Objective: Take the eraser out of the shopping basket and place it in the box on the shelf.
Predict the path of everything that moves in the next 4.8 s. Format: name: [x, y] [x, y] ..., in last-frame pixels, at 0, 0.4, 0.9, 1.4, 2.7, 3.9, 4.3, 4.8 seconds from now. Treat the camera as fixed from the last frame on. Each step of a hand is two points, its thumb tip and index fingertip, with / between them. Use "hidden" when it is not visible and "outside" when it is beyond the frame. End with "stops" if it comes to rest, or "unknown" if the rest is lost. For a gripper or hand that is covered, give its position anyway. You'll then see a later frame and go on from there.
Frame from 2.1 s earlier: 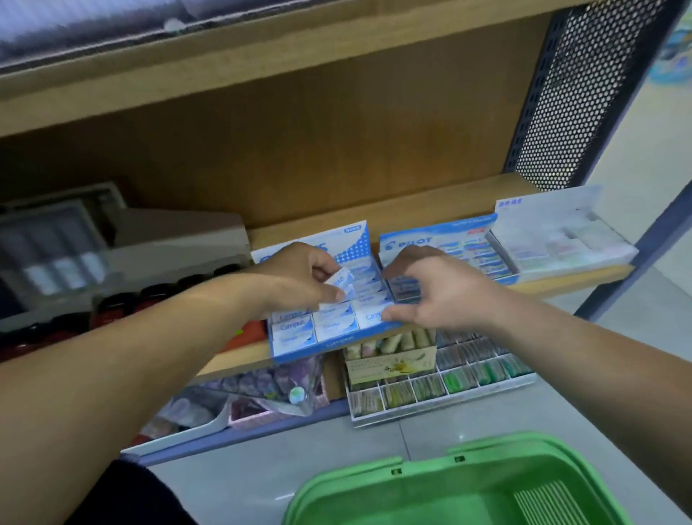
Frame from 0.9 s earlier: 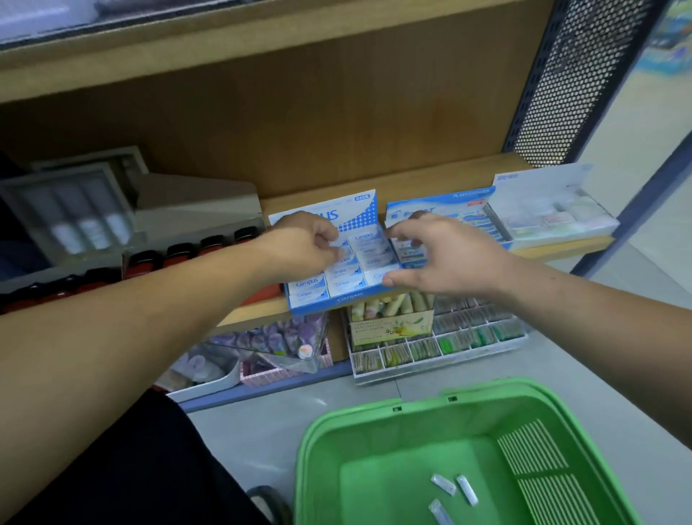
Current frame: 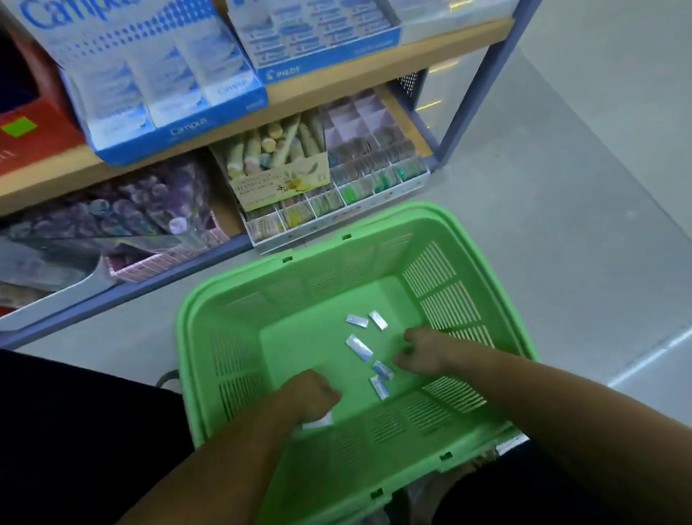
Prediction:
pale green and white eraser: [318, 420] [324, 436] [332, 452] hidden hidden hidden hidden hidden
small Pilot eraser: [357, 320] [357, 320] [357, 320] [357, 320] [341, 351] [337, 301] [266, 109] outside
small Pilot eraser: [377, 319] [377, 319] [377, 319] [377, 319] [377, 319] [367, 315] [337, 126] [328, 36]
small Pilot eraser: [383, 370] [383, 370] [383, 370] [386, 386] hidden hidden hidden hidden
left hand: [341, 388]/[329, 394] [324, 422]/[329, 419] [357, 433]/[339, 437] [346, 350]/[346, 349] [339, 363]/[338, 345] [353, 301]/[345, 319] [331, 143]/[334, 127] outside
right hand: [393, 356]/[407, 340] [407, 396]/[415, 381] [393, 417]/[395, 411] [411, 409]/[397, 408] [372, 401]/[384, 381] [364, 323]/[370, 326] [326, 118]/[344, 148] outside/[346, 2]

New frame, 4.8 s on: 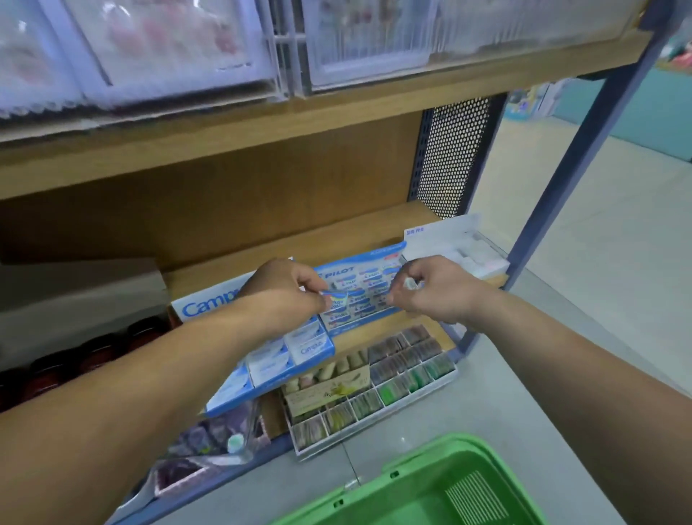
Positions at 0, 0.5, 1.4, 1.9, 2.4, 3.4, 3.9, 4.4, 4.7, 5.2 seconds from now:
blue and white Campus eraser: hidden hidden [293, 290] [256, 302] [221, 332] [213, 349] hidden hidden hidden hidden
pale green and white eraser: hidden hidden [281, 340] [217, 370] [172, 363] [191, 360] [254, 346] [309, 333] [361, 320] [369, 310]
small Pilot eraser: [328, 294] [307, 283] hidden hidden hidden hidden hidden hidden hidden hidden
small Pilot eraser: [390, 335] [376, 276] [344, 270] hidden hidden hidden [267, 317] [348, 298] hidden hidden
left hand: [336, 298]/[325, 296] [321, 281]/[322, 285] [308, 306]/[313, 278] [259, 323]/[267, 313] [226, 331]/[230, 320] [241, 329]/[244, 290] [291, 338]/[295, 277] [353, 310]/[338, 305] [384, 288]/[388, 295] [408, 281]/[399, 288]
right hand: [386, 294]/[395, 298] [353, 290]/[359, 282] [314, 282]/[325, 285] [270, 294]/[280, 296] [253, 328]/[265, 316] [265, 335]/[274, 318] [283, 315]/[284, 315] [388, 298]/[396, 291] [416, 296]/[423, 278] [416, 301]/[407, 285]

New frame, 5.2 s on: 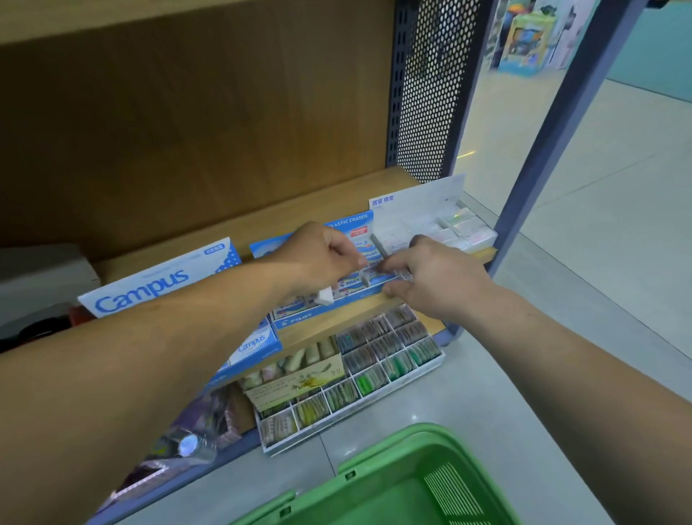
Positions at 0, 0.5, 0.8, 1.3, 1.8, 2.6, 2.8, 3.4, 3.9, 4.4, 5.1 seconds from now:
pale green and white eraser: [324, 296] [323, 266] [365, 254] [427, 230] hidden hidden hidden hidden hidden hidden hidden
small Pilot eraser: hidden hidden hidden hidden [446, 246] [338, 279] [336, 280] hidden hidden hidden hidden
small Pilot eraser: hidden hidden hidden hidden hidden hidden hidden [378, 266] [342, 260] [315, 281] hidden
small Pilot eraser: hidden hidden hidden hidden hidden hidden hidden hidden hidden [374, 281] [368, 255]
small Pilot eraser: hidden [397, 311] [421, 304] [458, 294] [492, 285] [414, 287] [415, 288] [423, 289] [393, 285] [391, 294] [390, 288]
left hand: [370, 260]/[360, 269] [325, 231]/[324, 243] [356, 259]/[353, 249] [423, 223]/[416, 228] [442, 236]/[451, 230] [339, 254]/[326, 272] [336, 264]/[326, 281] [344, 276]/[346, 277] [331, 264]/[334, 252] [320, 296]/[321, 266] [316, 275]/[322, 259]
right hand: [380, 283]/[372, 265] [328, 274]/[334, 282] [388, 238]/[398, 257] [477, 224]/[469, 246] [448, 253]/[445, 240] [379, 271]/[373, 254] [382, 266]/[379, 254] [380, 266]/[384, 258] [348, 260]/[340, 254] [360, 285]/[343, 257] [347, 276]/[341, 247]

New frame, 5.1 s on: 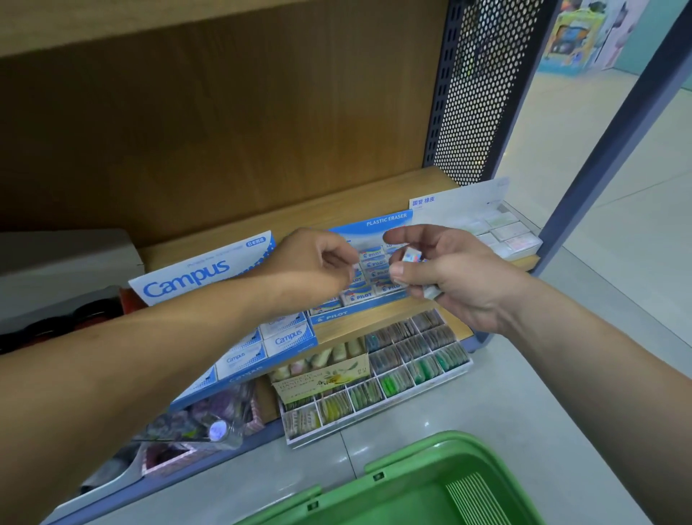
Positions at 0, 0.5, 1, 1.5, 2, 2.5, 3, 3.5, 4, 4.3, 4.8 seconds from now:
small Pilot eraser: [411, 257] [360, 270] [329, 302] [325, 304] [325, 304] [325, 304] [325, 304] hidden hidden hidden hidden
small Pilot eraser: [431, 291] [406, 288] [378, 276] [349, 266] [344, 264] [328, 290] [330, 294] hidden hidden hidden hidden
left hand: [356, 273]/[361, 258] [368, 293]/[366, 263] [325, 300]/[322, 298] [328, 283]/[340, 258] [335, 272]/[348, 253] [318, 287]/[324, 286] [324, 293]/[333, 288] [360, 287]/[358, 275] [356, 318]/[358, 284] [338, 303]/[342, 271] [254, 378]/[256, 318]
right hand: [388, 276]/[382, 246] [357, 255]/[364, 253] [366, 284]/[368, 250] [357, 256]/[362, 249] [363, 257]/[358, 243] [339, 308]/[340, 289] [351, 303]/[352, 279] [454, 243]/[465, 224] [451, 255]/[466, 240] [440, 262]/[450, 238] [311, 336]/[308, 295]

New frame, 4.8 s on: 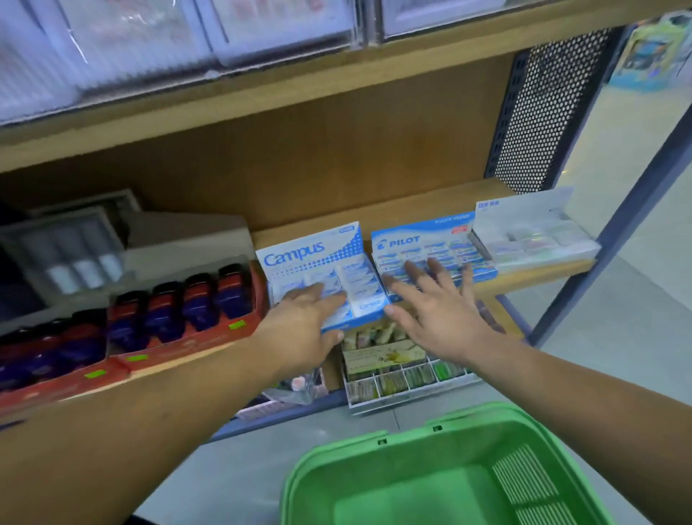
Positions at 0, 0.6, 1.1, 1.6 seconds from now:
left hand: [343, 332]/[344, 289] [322, 331]/[327, 294] [299, 321]/[323, 306] [312, 329]/[324, 285]
right hand: [389, 304]/[385, 275] [398, 309]/[408, 286] [386, 302]/[390, 267] [377, 302]/[407, 294]

